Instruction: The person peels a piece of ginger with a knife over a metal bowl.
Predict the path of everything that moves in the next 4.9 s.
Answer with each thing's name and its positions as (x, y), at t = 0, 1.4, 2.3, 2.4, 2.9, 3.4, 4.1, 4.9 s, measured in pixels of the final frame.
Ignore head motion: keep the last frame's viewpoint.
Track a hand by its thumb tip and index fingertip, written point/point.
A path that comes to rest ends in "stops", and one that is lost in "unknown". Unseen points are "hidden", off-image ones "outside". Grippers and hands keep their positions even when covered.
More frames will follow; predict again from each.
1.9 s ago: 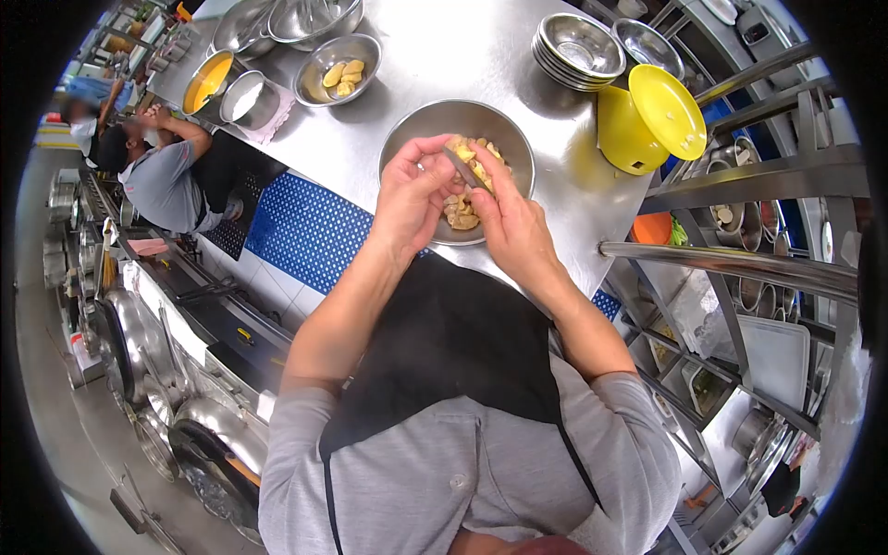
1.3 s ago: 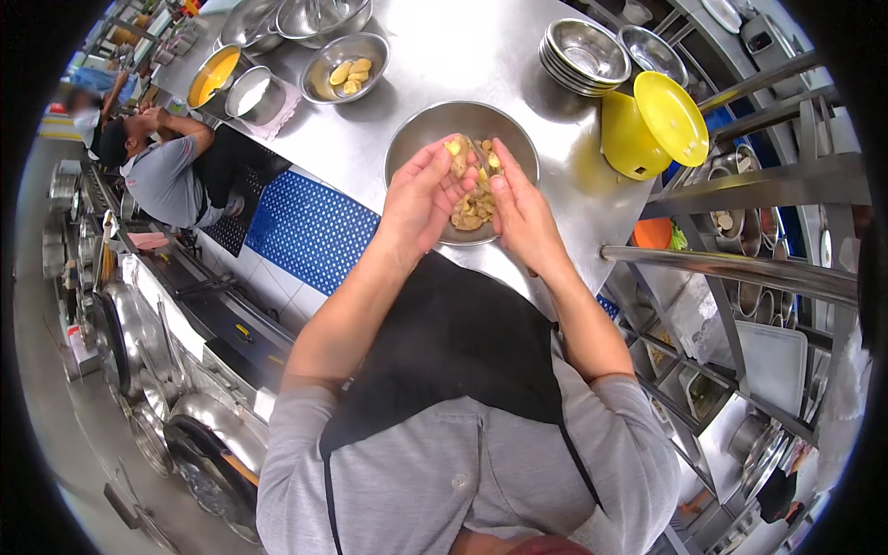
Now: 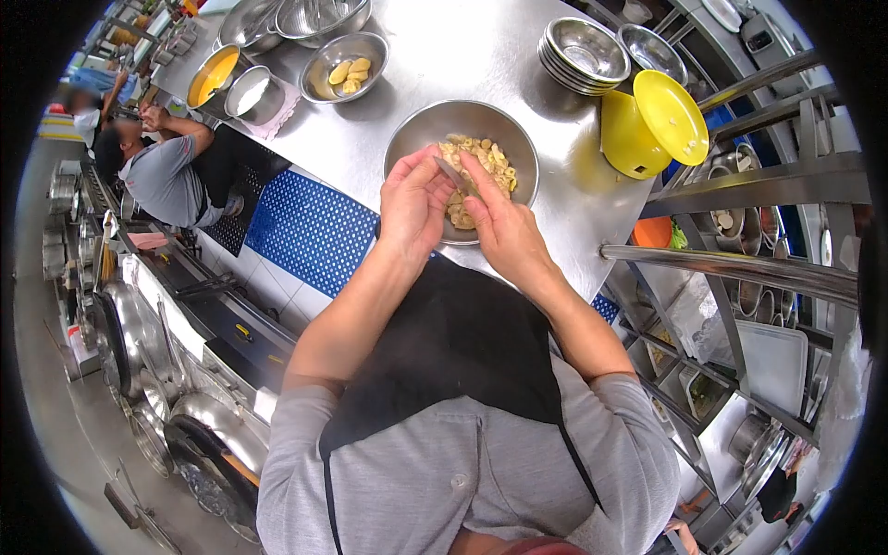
paring knife with green handle: (461, 182) (462, 181) (466, 182) (466, 183) (466, 182) (463, 175) (480, 173) (468, 174)
left hand: (429, 151)/(432, 150) (438, 155)/(442, 154) (443, 155)/(455, 144) stops
right hand: (472, 202)/(467, 156) (472, 190)/(473, 159) (477, 205)/(478, 152) (479, 205)/(472, 161) (475, 199)/(472, 156) (470, 191)/(470, 153) (488, 193)/(490, 151) (475, 189)/(473, 157)

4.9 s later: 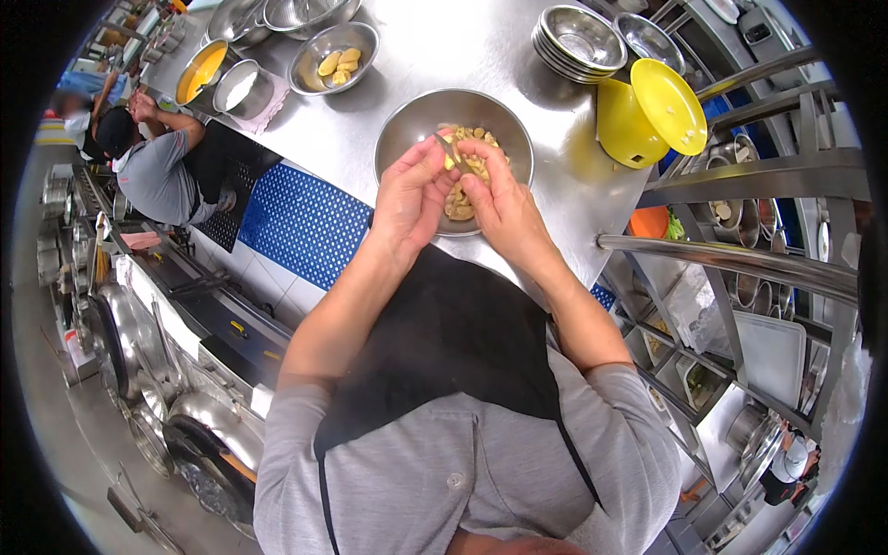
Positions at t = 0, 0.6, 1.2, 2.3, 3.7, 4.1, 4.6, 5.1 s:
small piece of ginger: (448, 155) (454, 154) (454, 158) (451, 143) (466, 162) (453, 144) stops
paring knife with green handle: (461, 164) (466, 171) (472, 162) (467, 174) (488, 153) (466, 176) stops
left hand: (436, 148)/(448, 133) (443, 151)/(454, 136) (446, 152)/(455, 135) (436, 141)/(450, 125) (453, 160)/(466, 141) (440, 145)/(451, 127) (437, 143)/(445, 129) (439, 149)/(444, 132)
right hand: (468, 180)/(466, 146) (475, 186)/(478, 142) (483, 178)/(483, 141) (477, 192)/(477, 145) (492, 152)/(479, 142) (478, 194)/(482, 146) (471, 196)/(472, 149) (473, 188)/(478, 143)

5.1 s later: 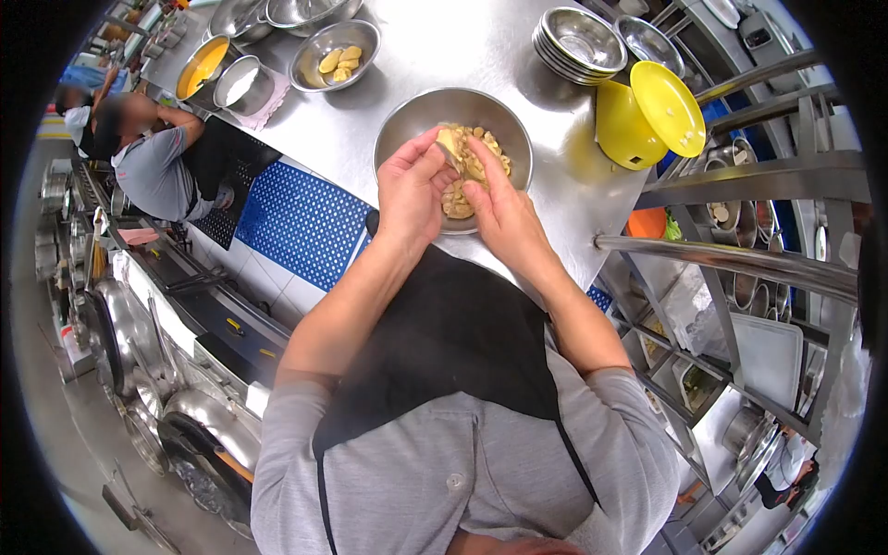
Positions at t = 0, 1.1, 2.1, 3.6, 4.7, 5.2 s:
small piece of ginger: (448, 144) (458, 152) (460, 166) (448, 148) (461, 173) (447, 149)
paring knife with green handle: (459, 171) (470, 162) (475, 159) (461, 173) (475, 164) (474, 163)
left hand: (439, 147)/(444, 130) (453, 149)/(456, 129) (459, 173)/(454, 155) (435, 151)/(444, 134) (450, 161)/(463, 154) (436, 145)/(446, 131)
right hand: (472, 186)/(478, 141) (480, 176)/(483, 134) (487, 167)/(470, 155) (468, 192)/(468, 152) (481, 175)/(480, 149) (480, 179)/(476, 142)

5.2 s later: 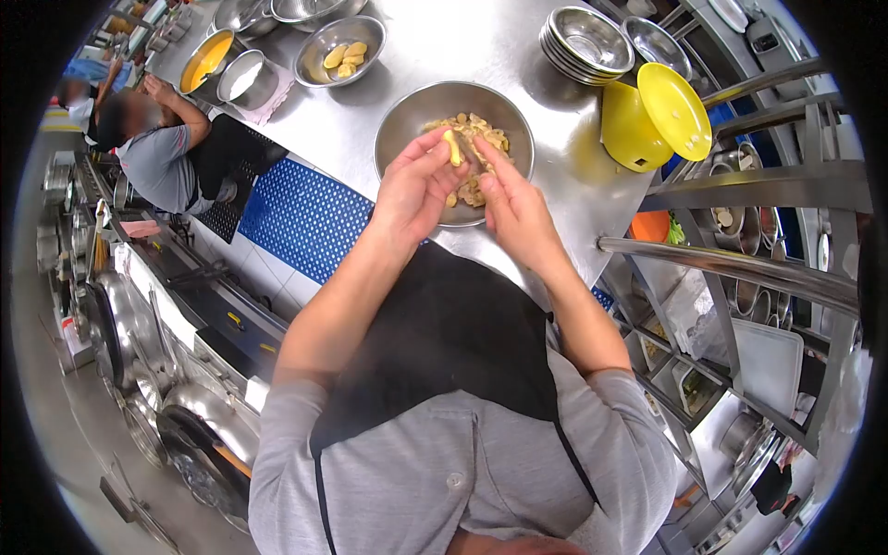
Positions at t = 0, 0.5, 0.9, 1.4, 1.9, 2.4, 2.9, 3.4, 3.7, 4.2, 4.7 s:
small piece of ginger: (451, 147) (448, 140) (453, 145) (450, 151) (455, 166) (458, 168) (469, 173) (449, 150) (450, 148) (459, 167) (456, 168)
paring knife with green handle: (479, 162) (466, 172) (465, 168) (465, 168) (462, 162) (468, 167) (480, 147) (455, 178) (461, 173) stops
left hand: (440, 143)/(450, 129) (437, 141)/(443, 127) (442, 145)/(450, 131) (442, 150)/(453, 136) (446, 154)/(456, 144) (451, 155)/(462, 149) (459, 169)/(472, 155) (433, 139)/(442, 131) (434, 140)/(442, 131) (442, 154)/(451, 143) (444, 153)/(453, 139)
right hand: (484, 178)/(480, 141) (475, 193)/(472, 144) (477, 187)/(474, 150) (471, 190)/(467, 148) (470, 173)/(470, 147) (475, 180)/(477, 145) (485, 157)/(476, 146) (471, 197)/(471, 147) (472, 195)/(472, 145) (477, 184)/(479, 141) (474, 185)/(477, 151)

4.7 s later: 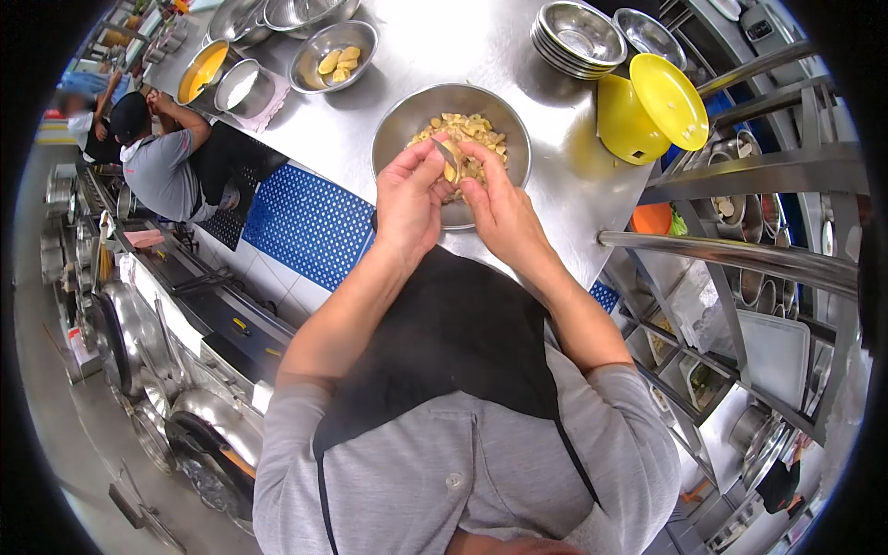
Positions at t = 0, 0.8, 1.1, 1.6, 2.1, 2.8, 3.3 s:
small piece of ginger: (450, 166) (452, 158) (447, 149) (446, 155) (452, 165) (469, 178) (445, 149)
paring knife with green handle: (457, 166) (483, 148) (460, 170) (456, 164) (464, 164) (478, 149) (467, 152)
left hand: (437, 152)/(446, 138) (442, 153)/(450, 138) (433, 150)/(441, 139) (432, 151)/(429, 139) (443, 153)/(451, 141) (458, 172)/(467, 164) (434, 138)/(449, 130)
right hand: (467, 183)/(469, 149) (487, 161)/(486, 139) (468, 190)/(472, 141) (463, 185)/(465, 147) (474, 181)/(473, 144) (486, 160)/(473, 146) (481, 174)/(471, 142)

